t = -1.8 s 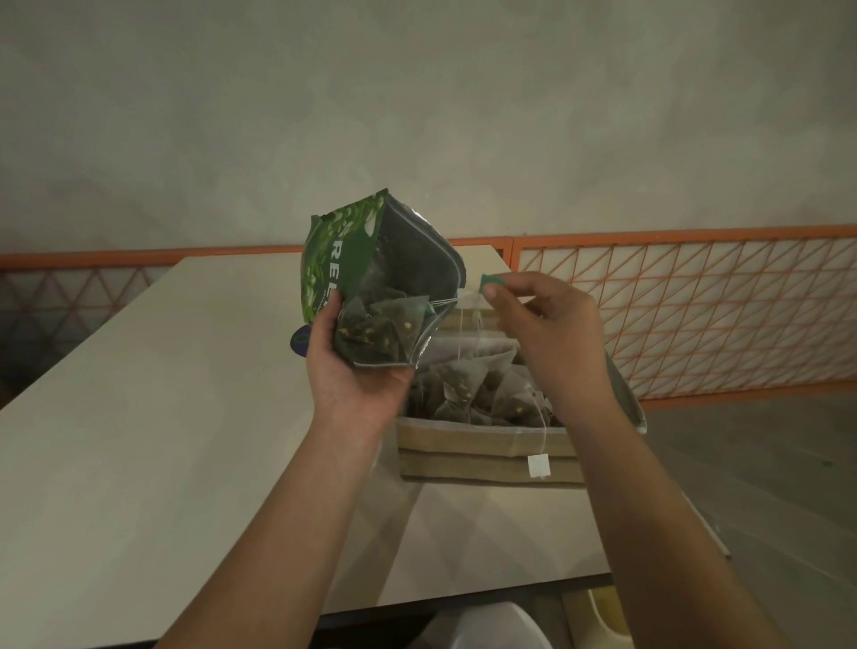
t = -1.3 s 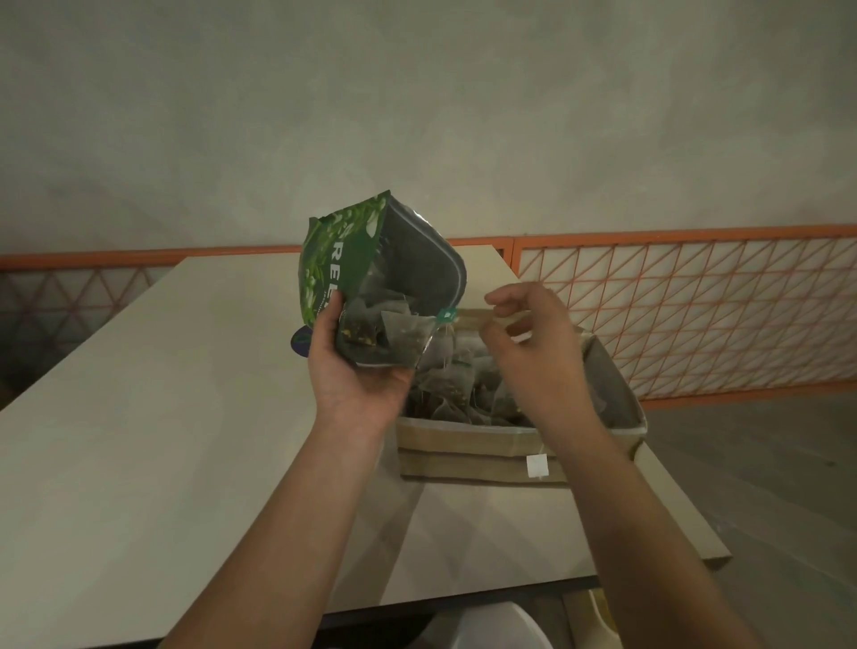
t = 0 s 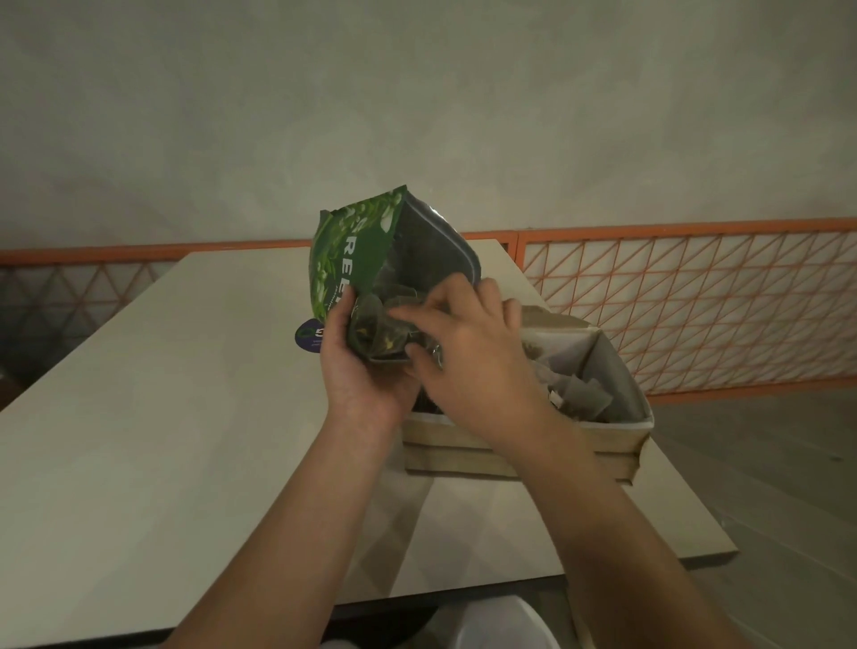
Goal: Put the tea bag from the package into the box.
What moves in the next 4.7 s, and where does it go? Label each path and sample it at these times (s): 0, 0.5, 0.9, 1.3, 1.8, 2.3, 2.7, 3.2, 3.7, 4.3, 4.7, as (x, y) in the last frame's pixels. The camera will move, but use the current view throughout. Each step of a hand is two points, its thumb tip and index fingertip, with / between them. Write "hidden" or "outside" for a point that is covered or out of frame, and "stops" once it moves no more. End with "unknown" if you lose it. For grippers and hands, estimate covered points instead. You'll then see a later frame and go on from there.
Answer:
pyramid tea bag: (402, 310) (523, 286) hidden hidden hidden hidden hidden hidden hidden hidden hidden
pyramid tea bag: hidden (458, 378) (458, 378) (468, 374) (461, 375) (458, 372) (457, 372) (449, 355) hidden hidden hidden
pyramid tea bag: hidden (387, 292) (393, 285) (395, 286) (401, 286) (397, 285) (410, 287) stops
pyramid tea bag: (371, 328) (357, 318) (363, 311) (365, 310) (371, 311) (366, 312) (380, 313) (378, 314) (376, 312) (381, 315) (382, 315)
left hand: (358, 293)/(400, 282) (343, 291)/(377, 273) (349, 284)/(381, 266) (356, 283)/(388, 266) (360, 280)/(396, 265) (354, 278)/(386, 264) (360, 281)/(393, 264) (355, 280)/(389, 262) (352, 280)/(390, 262) (357, 281)/(398, 265) (359, 280)/(397, 269)
right hand: (410, 347)/(393, 309) (534, 280)/(538, 294) (498, 339)/(488, 322) (483, 319)/(472, 316) (470, 325)/(465, 330) (471, 323)/(471, 326) (512, 315)/(536, 322) (537, 354)/(537, 317) (435, 362)/(449, 332) (432, 332)/(459, 310) (416, 322)/(438, 285)

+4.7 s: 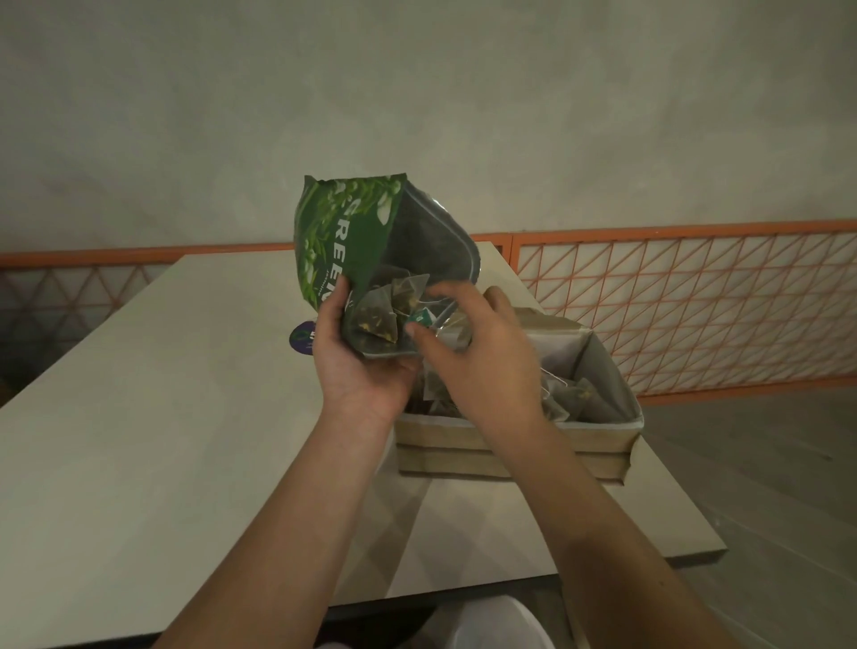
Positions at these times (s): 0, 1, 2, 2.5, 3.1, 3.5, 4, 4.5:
green tea pouch: (383, 261) (371, 264) (372, 266) (368, 264) (376, 264) (367, 266) (372, 264) (361, 263)
pyramid tea bag: (407, 294) (472, 275) (515, 365) (588, 326) hidden hidden hidden hidden
pyramid tea bag: hidden hidden (413, 308) (416, 307) (423, 314) (482, 270) hidden hidden
pyramid tea bag: hidden hidden hidden hidden hidden (382, 290) (385, 289) (443, 314)
left hand: (352, 283)/(390, 271) (343, 282)/(378, 264) (342, 286)/(376, 270) (338, 283)/(373, 266) (345, 284)/(383, 268) (340, 286)/(376, 269) (343, 286)/(379, 267) (333, 284)/(371, 266)
right hand: (408, 325)/(429, 288) (505, 193)/(501, 197) (494, 381)/(496, 347) (566, 325)/(573, 299) (446, 326)/(453, 310) (510, 268)/(505, 273) (440, 365)/(435, 345) (553, 283)/(538, 289)

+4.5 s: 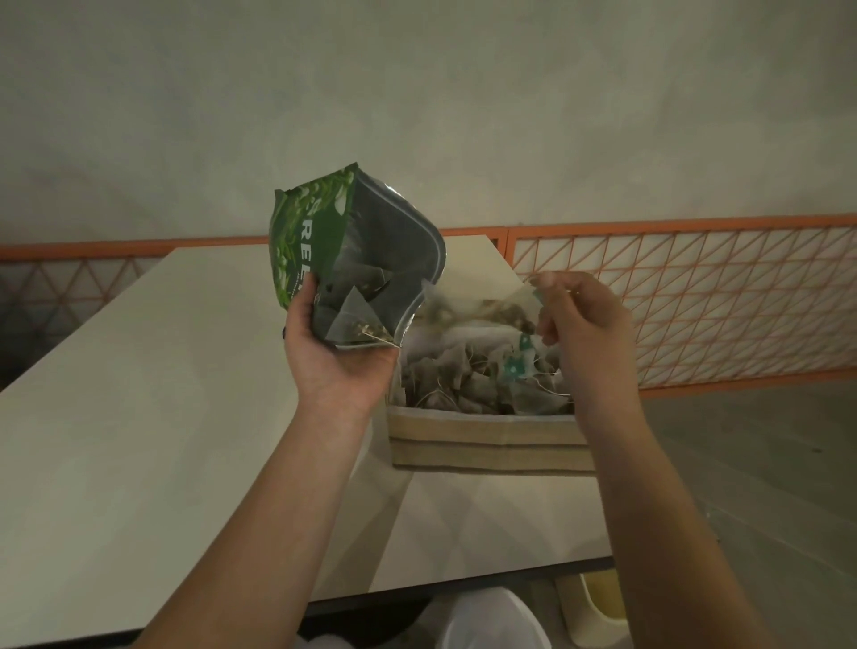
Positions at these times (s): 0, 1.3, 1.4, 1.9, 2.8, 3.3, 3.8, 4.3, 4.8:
green tea pouch: (354, 256) (366, 266) (369, 267) (378, 268) (379, 270) (380, 270) (380, 269) (384, 262) (364, 253)
pyramid tea bag: (437, 306) (535, 399) (535, 399) (535, 399) (535, 399) (535, 399) hidden hidden hidden
pyramid tea bag: (356, 321) (366, 331) (368, 333) (374, 333) (374, 335) (376, 334) (377, 334) (380, 332) (505, 286)
left hand: (326, 276)/(364, 258) (338, 285)/(373, 267) (341, 286)/(376, 266) (348, 288)/(381, 268) (349, 288)/(382, 271) (350, 287)/(383, 270) (350, 288)/(383, 270) (344, 286)/(388, 270) (335, 276)/(372, 258)
right hand: (547, 275)/(533, 282) (557, 300)/(544, 331) (568, 299)/(554, 290) (563, 339)/(560, 331) (514, 344)/(516, 347) (557, 342)/(561, 304) (502, 381)/(521, 355) (375, 344)/(389, 316) (511, 297)/(523, 291)

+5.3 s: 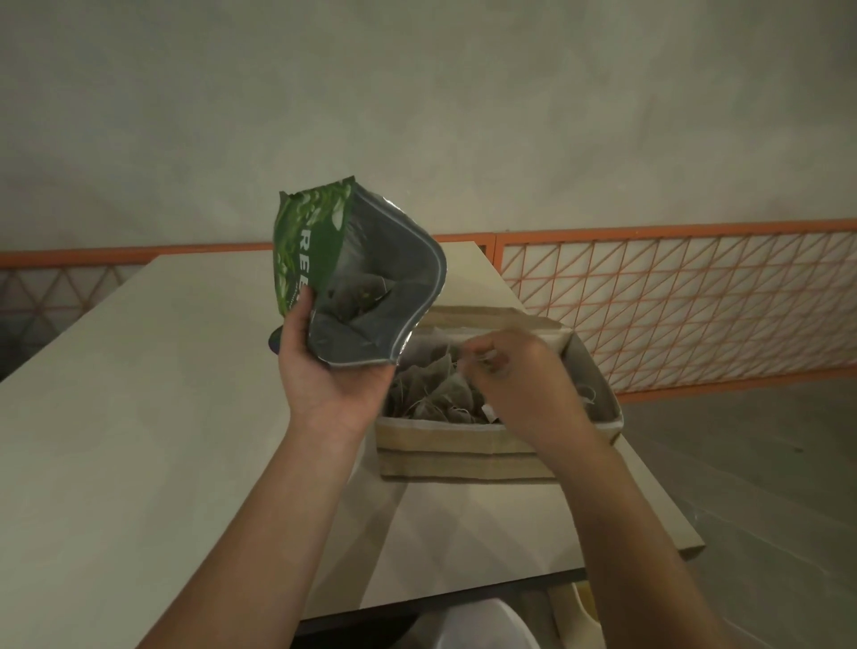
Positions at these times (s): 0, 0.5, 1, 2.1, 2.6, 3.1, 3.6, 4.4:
green tea pouch: (356, 270) (358, 268) (367, 248) (375, 260) (358, 266) (331, 260) (342, 266) (343, 261)
pyramid tea bag: hidden hidden (393, 254) (389, 290) (473, 237) (452, 306) hidden hidden
pyramid tea bag: hidden hidden (366, 313) (375, 344) (359, 328) (334, 326) (349, 338) (469, 294)
pyramid tea bag: hidden hidden hidden hidden (359, 293) (336, 286) (347, 297) (345, 295)
left hand: (321, 289)/(361, 269) (306, 283)/(359, 264) (329, 252)/(391, 254) (336, 285)/(381, 279) (316, 282)/(361, 270) (289, 281)/(338, 263) (301, 293)/(352, 276) (304, 286)/(346, 265)
right hand: (459, 359)/(456, 345) (424, 268)/(441, 219) (429, 254)/(433, 213) (402, 283)/(410, 273) (505, 210)/(504, 212) (481, 300)/(476, 299) (400, 334)/(404, 312) (458, 299)/(476, 306)

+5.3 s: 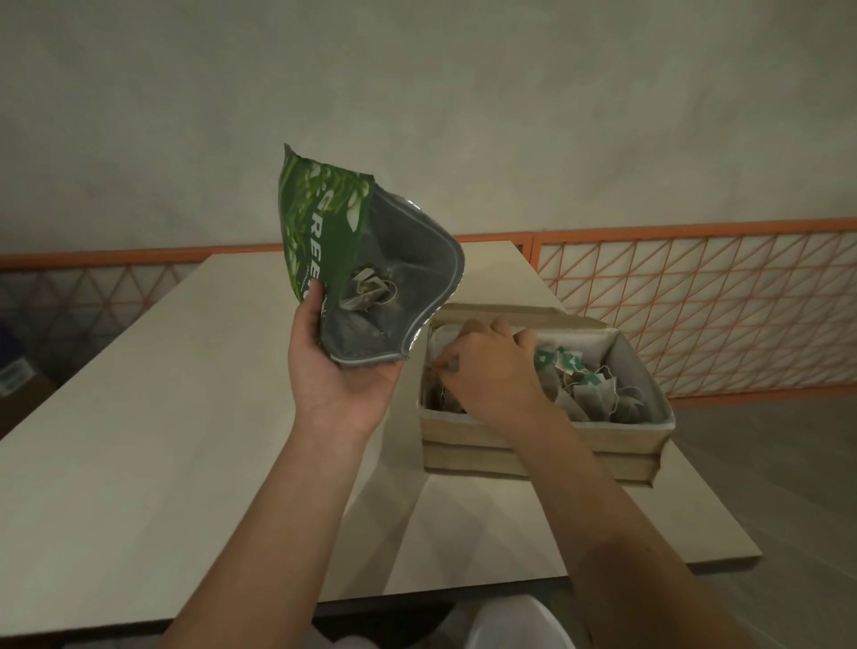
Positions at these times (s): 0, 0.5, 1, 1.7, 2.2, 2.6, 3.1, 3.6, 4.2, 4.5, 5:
green tea pouch: (367, 258) (370, 260) (388, 257) (394, 267) (381, 276) (379, 273) (374, 271) (372, 275) (374, 273) (376, 271) (398, 265)
pyramid tea bag: (447, 367) (447, 389) (447, 389) (447, 389) (447, 389) (447, 389) (447, 389) (447, 389) (447, 389) (447, 389) hidden
pyramid tea bag: (367, 290) (372, 292) (389, 296) (445, 254) (595, 259) (520, 354) hidden hidden hidden hidden hidden
pyramid tea bag: hidden hidden hidden (385, 305) (378, 340) (380, 336) (378, 336) (541, 350) hidden hidden hidden
left hand: (331, 281)/(369, 259) (334, 283)/(375, 261) (354, 291)/(396, 277) (352, 287)/(398, 277) (343, 296)/(391, 283) (340, 296)/(384, 281) (338, 293)/(385, 277) (337, 298)/(381, 279) (337, 296)/(382, 277) (337, 297)/(384, 280) (362, 287)/(412, 275)
right hand: (437, 358)/(436, 358) (496, 316)/(495, 301) (405, 306)/(396, 298) (474, 246)/(474, 243) (628, 248)/(627, 247) (505, 350)/(496, 331) (471, 316)/(462, 310) (528, 248)/(521, 253) (505, 329)/(499, 322) (486, 330)/(493, 359) (476, 280)/(482, 241)

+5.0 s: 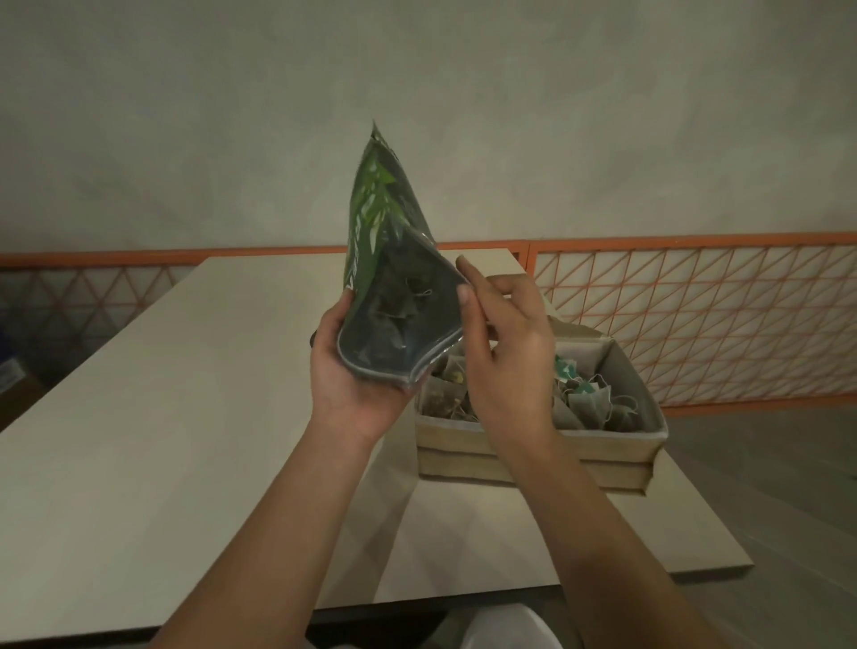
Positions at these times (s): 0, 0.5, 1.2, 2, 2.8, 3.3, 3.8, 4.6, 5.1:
green tea pouch: (396, 272) (412, 265) (408, 269) (410, 269) (410, 266) (418, 270) (430, 224) (438, 256) (446, 255)
pyramid tea bag: hidden (406, 330) (440, 336) (512, 373) hidden hidden hidden hidden hidden
pyramid tea bag: hidden hidden hidden (404, 342) (566, 372) hidden hidden hidden hidden
pyramid tea bag: hidden hidden hidden (390, 309) (396, 306) (400, 307) (412, 313) (430, 323) (423, 335)
left hand: (360, 293)/(410, 282) (366, 291)/(410, 281) (368, 296)/(409, 284) (373, 293)/(412, 280) (372, 291)/(410, 276) (380, 291)/(417, 276) (388, 277)/(433, 265) (395, 279)/(441, 278) (399, 283)/(442, 279)
right hand: (473, 289)/(480, 250) (480, 308)/(510, 271) (450, 342)/(460, 343) (480, 358)/(489, 346) (582, 295)/(576, 291) (531, 355)/(521, 345) (510, 297)/(514, 250) (482, 314)/(535, 275) (435, 343)/(439, 326)

